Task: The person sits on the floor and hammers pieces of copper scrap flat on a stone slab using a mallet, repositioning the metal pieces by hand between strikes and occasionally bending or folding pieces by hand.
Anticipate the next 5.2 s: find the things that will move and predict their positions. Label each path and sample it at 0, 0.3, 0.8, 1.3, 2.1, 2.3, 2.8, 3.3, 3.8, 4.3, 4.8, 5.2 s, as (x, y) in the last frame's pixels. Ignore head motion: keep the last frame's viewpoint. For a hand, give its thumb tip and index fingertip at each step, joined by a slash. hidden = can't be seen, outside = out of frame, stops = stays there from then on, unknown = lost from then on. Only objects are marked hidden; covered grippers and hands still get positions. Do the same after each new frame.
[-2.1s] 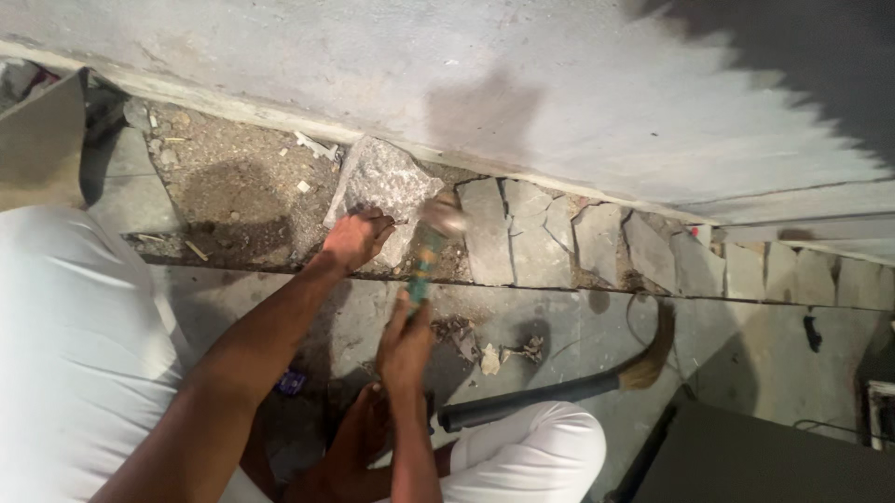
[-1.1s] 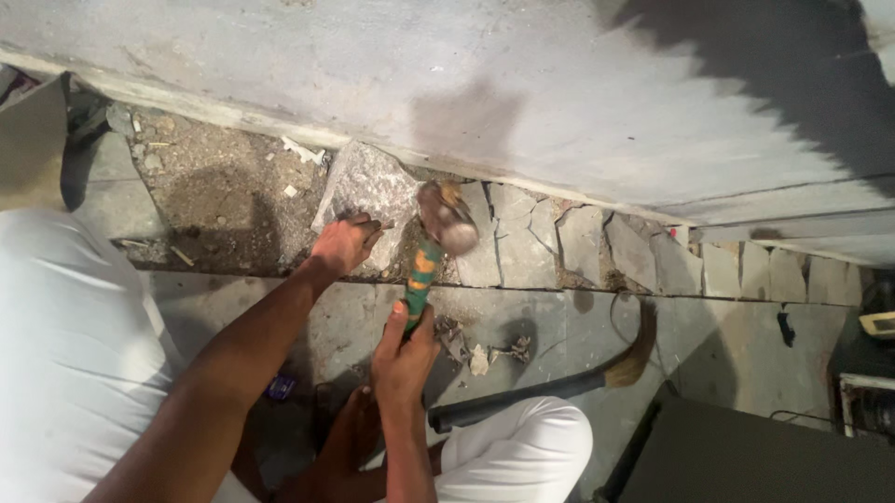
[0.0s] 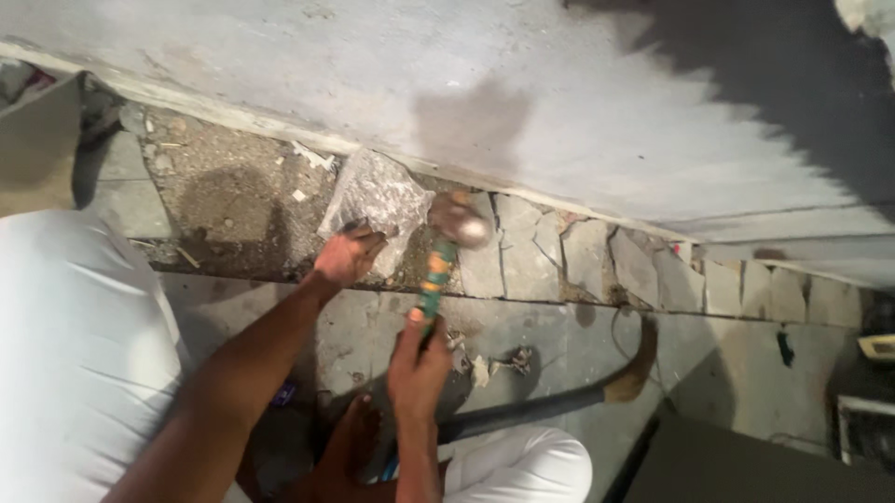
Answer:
green-handled mallet: (443, 256) (462, 285) (456, 263) (445, 263) (400, 267) (424, 255) (434, 255) (430, 255) (434, 258) (430, 261) (419, 276) (412, 280)
folded dark copper strip: (386, 233) (383, 227) (390, 236) (386, 236) (378, 236) (388, 240) (390, 244) (388, 244) (387, 247) (388, 251) (388, 251) (389, 241)
right hand: (413, 318)/(406, 330) (422, 324)/(413, 330) (418, 326)/(411, 329) (415, 319)/(408, 328) (386, 307)/(384, 325) (407, 312)/(401, 325) (415, 309)/(407, 327) (409, 308)/(400, 325) (411, 308)/(400, 327) (400, 314)/(395, 331) (402, 316)/(394, 328) (400, 319)/(384, 342)

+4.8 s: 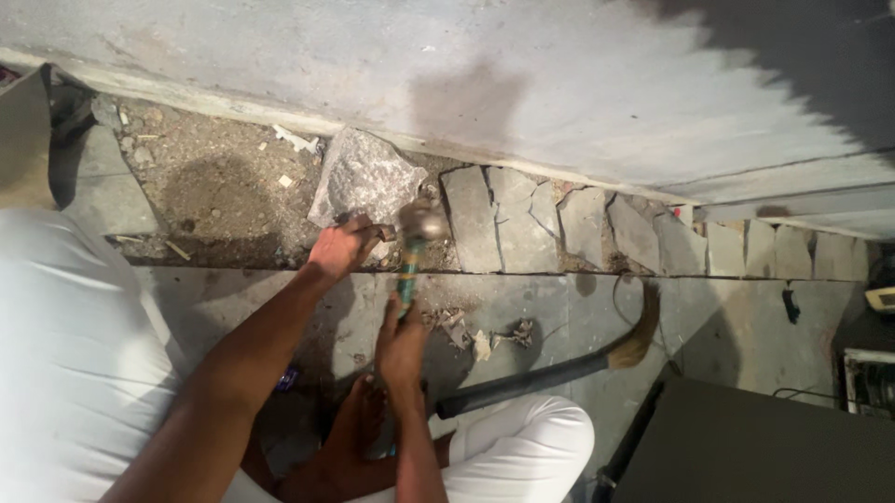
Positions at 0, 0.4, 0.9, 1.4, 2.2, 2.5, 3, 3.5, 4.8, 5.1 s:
green-handled mallet: (413, 254) (407, 259) (407, 259) (396, 245) (417, 238) (418, 256) (441, 236) (396, 251) (410, 203) (412, 206)
folded dark copper strip: (382, 232) (382, 222) (357, 192) (354, 195) (351, 196) (351, 197) (352, 196) (353, 203) (343, 181) (342, 179)
left hand: (372, 243)/(380, 233) (375, 233)/(384, 225) (350, 193)/(358, 188) (354, 189)/(319, 151) (345, 186)/(319, 156) (342, 190)/(316, 154) (343, 187)/(315, 152) (333, 206)/(339, 190) (327, 206)/(330, 193) (324, 213)/(332, 185)
right hand: (398, 295)/(392, 309) (397, 299)/(383, 322) (398, 294)/(381, 316) (372, 258)/(358, 263) (402, 262)/(380, 276) (383, 252)/(377, 249) (390, 255)/(386, 254) (380, 268)/(364, 292) (378, 232)/(373, 236) (396, 234)/(381, 256)

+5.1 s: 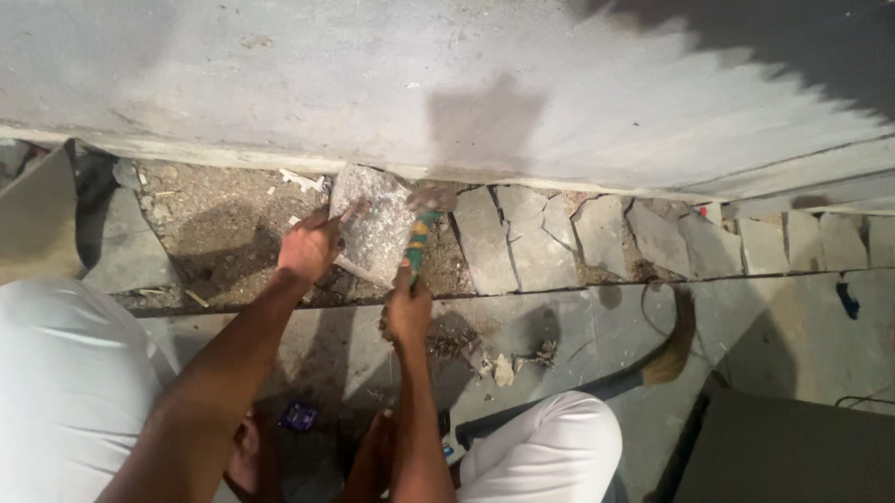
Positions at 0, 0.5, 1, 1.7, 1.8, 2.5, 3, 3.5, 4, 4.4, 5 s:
green-handled mallet: (420, 233) (437, 218) (374, 229) (395, 216) (421, 205) (426, 205) (359, 240) (545, 205) (419, 221) (400, 271) (436, 313)
folded dark copper strip: (351, 212) (356, 219) (356, 221) (364, 217) (365, 217) (365, 217) (351, 224) (368, 233) (363, 242) (361, 247) (371, 253)
left hand: (336, 247)/(341, 220) (356, 230)/(347, 229) (357, 235)/(351, 235) (359, 236)/(356, 231) (359, 237)/(355, 233) (363, 237)/(357, 233) (357, 238)/(351, 237) (359, 236)/(336, 206) (351, 231)/(328, 219) (318, 230)/(312, 230) (382, 245)/(382, 253)
right hand: (405, 263)/(393, 286) (415, 270)/(401, 288) (368, 268)/(366, 280) (388, 259)/(387, 271) (398, 256)/(398, 255) (395, 256)/(394, 255) (357, 275)/(360, 295) (469, 270)/(453, 261) (409, 263)/(392, 275) (390, 273)/(393, 275) (431, 333)/(436, 351)

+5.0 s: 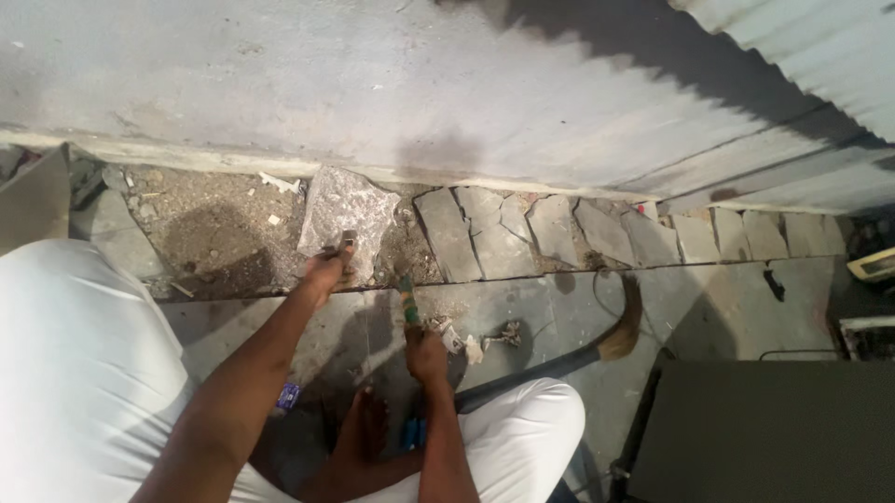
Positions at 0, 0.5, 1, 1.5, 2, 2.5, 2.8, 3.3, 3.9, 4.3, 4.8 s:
green-handled mallet: (408, 299) (439, 341) stops
folded dark copper strip: (345, 251) (375, 225) (341, 269) (273, 319) hidden hidden hidden hidden hidden hidden hidden
left hand: (356, 242)/(355, 252) (396, 253)/(366, 214) (229, 238)/(258, 246) (235, 287)/(270, 263) outside outside outside outside outside outside (127, 493)/(85, 496)
right hand: (405, 321)/(410, 340) (445, 293)/(448, 285) (378, 254)/(339, 241) (371, 223)/(354, 216) (198, 435)/(149, 431) (114, 473)/(91, 474) (142, 413)/(119, 414) (116, 423)/(97, 423) (120, 416)/(102, 415) (115, 413)/(101, 412) (110, 422)/(99, 412)

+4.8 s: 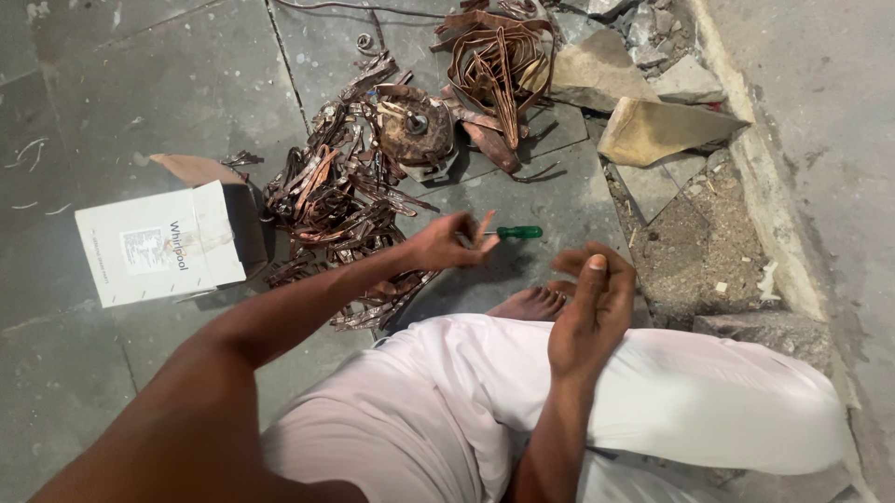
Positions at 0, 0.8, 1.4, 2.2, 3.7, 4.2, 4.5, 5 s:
bent reddish copper strip: (485, 233) (755, 471) (706, 436) (724, 442) (775, 476) outside (704, 487) (680, 479)
left hand: (484, 260)/(475, 234) (733, 494)/(764, 471) (644, 415)/(635, 413) (666, 407)/(683, 410) (678, 416)/(664, 409) (651, 440)/(613, 427) (611, 431)/(592, 421) (595, 424)/(584, 416)
right hand: (597, 262)/(590, 247) (789, 491)/(819, 451) (681, 424)/(672, 402) (669, 415)/(641, 407) (726, 461)/(709, 442) (750, 481)/(689, 435) (733, 469)/(676, 447) (699, 444)/(658, 444)

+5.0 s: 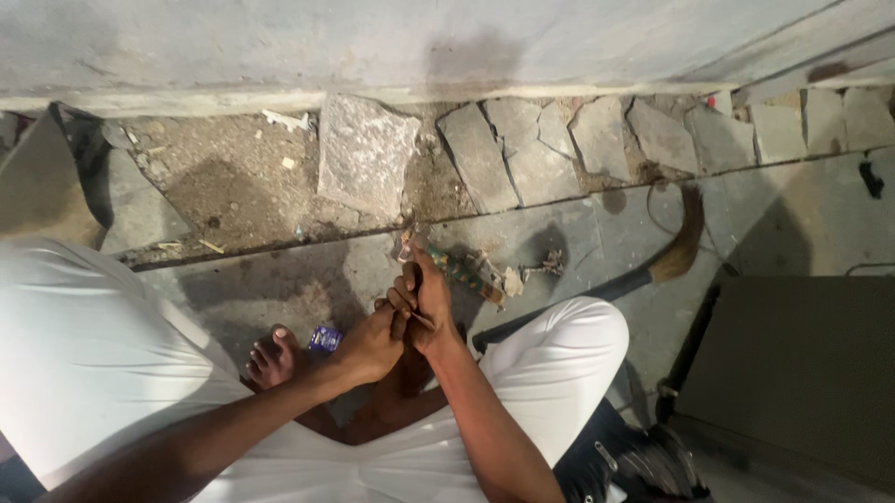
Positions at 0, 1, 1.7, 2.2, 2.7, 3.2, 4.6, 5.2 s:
green-handled mallet: (447, 265) (447, 265) (447, 265) (447, 265) (447, 265) (447, 265) (396, 155) (433, 132)
bent reddish copper strip: (417, 319) (408, 336) (405, 319) (416, 295) (393, 263) (369, 132) (374, 148) (383, 147)
left hand: (405, 317)/(401, 319) (406, 325)/(405, 344) (403, 296)/(404, 320) (408, 287)/(390, 317) (380, 281)/(399, 273) (365, 165)/(366, 160) (359, 180)/(363, 165) (363, 181)/(364, 170)
right hand: (417, 246)/(414, 283) (419, 259)/(415, 303) (413, 247)/(411, 279) (442, 246)/(431, 264) (457, 235)/(447, 233) (755, 377)/(729, 325) (399, 188)/(404, 194) (431, 172)/(430, 184)

